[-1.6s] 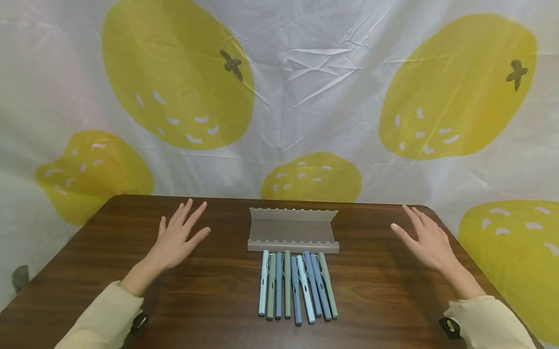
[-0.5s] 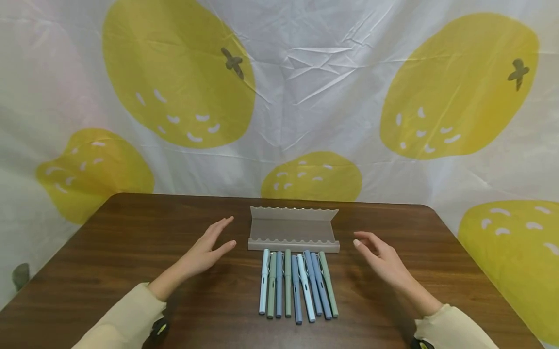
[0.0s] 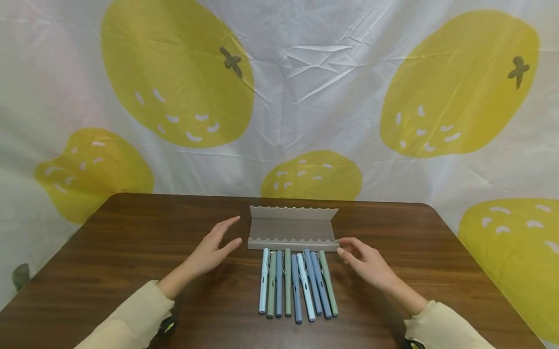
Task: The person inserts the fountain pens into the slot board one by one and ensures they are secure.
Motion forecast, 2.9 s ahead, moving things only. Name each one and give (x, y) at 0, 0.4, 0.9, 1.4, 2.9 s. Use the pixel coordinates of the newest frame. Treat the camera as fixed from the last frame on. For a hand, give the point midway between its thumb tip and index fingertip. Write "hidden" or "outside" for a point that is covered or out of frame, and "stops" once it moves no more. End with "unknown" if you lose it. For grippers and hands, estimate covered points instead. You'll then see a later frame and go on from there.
left hand: (246, 225) (250, 221) (255, 212) (260, 208) (259, 204)
right hand: (338, 242) (326, 251) (321, 254) (320, 253) (329, 247)

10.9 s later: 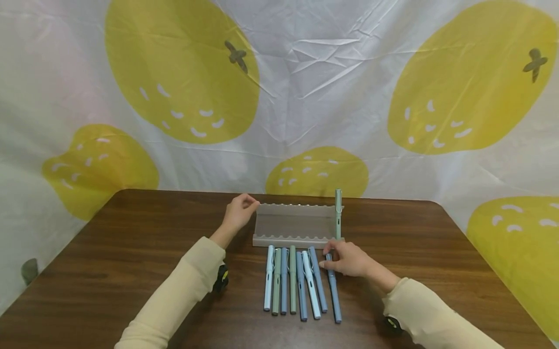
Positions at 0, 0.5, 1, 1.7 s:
slate blue fountain pen: (334, 288) (335, 287) (334, 276) (336, 251)
right hand: (324, 255) (322, 253) (323, 240) (329, 217)

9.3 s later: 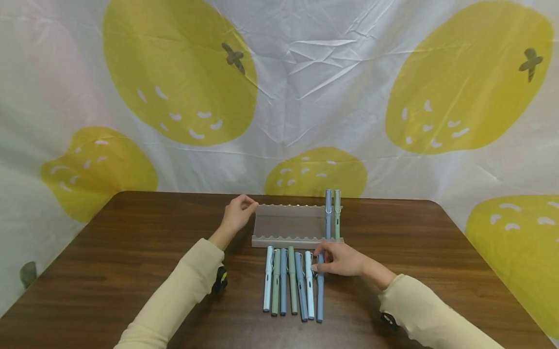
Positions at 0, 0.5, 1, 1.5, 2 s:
slate blue fountain pen: (321, 287) (325, 288) (327, 276) (328, 258) (328, 243)
right hand: (316, 257) (318, 254) (320, 240) (324, 226) (324, 212)

